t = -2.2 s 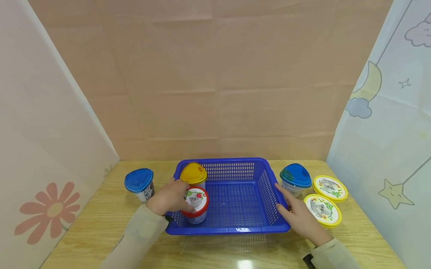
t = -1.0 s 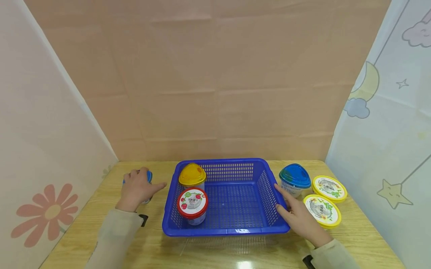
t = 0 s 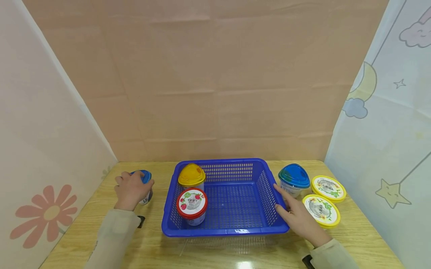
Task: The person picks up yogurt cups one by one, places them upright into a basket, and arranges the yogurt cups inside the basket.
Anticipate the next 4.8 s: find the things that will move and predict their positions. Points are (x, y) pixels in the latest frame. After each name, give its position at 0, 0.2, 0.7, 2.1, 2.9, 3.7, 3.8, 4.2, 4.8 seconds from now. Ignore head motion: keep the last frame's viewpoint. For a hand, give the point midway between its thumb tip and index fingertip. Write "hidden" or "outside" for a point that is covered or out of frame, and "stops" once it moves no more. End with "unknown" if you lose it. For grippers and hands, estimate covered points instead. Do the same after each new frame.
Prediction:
left hand: (148, 180) (147, 180) (144, 179) (136, 180) (136, 180) (135, 182) (135, 182) (136, 181) (137, 176)

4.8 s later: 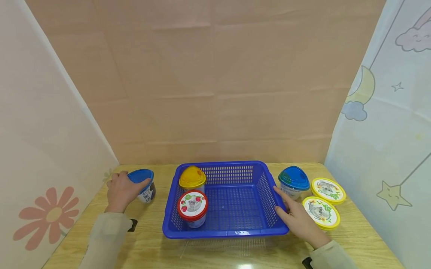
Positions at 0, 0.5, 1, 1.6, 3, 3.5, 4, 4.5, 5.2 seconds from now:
yogurt cup with blue triangular lid: (142, 185) (146, 181) (151, 173) (159, 167) (188, 159) (199, 160) (210, 163) (215, 167) (218, 176)
left hand: (138, 179) (141, 172) (146, 165) (154, 160) (187, 153) (200, 153) (211, 157) (218, 160) (222, 168)

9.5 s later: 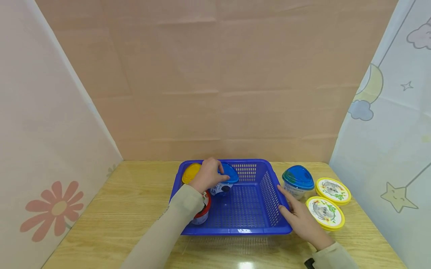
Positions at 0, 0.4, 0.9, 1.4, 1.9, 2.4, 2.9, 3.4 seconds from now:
left hand: (229, 180) (227, 182) (226, 182) (225, 179) (224, 181) (222, 181) (223, 179) (217, 171)

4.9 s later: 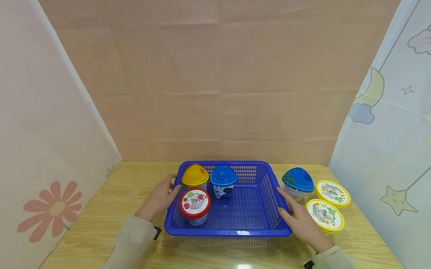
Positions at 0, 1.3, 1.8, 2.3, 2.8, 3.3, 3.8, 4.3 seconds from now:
right hand: (281, 200) (281, 200) (282, 200) (296, 195) (319, 200) (330, 211) (329, 222) (327, 221)

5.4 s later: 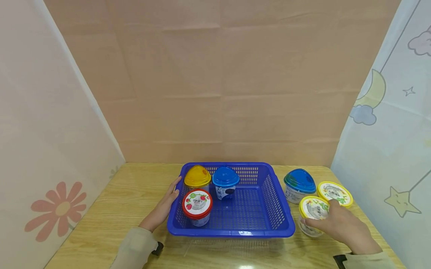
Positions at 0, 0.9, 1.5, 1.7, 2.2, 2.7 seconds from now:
yogurt cup with round yellow-rimmed lid: (315, 215) (317, 206) (312, 192) (308, 188) (285, 182) (264, 183)
right hand: (325, 217) (329, 205) (327, 192) (320, 189) (293, 183) (270, 182)

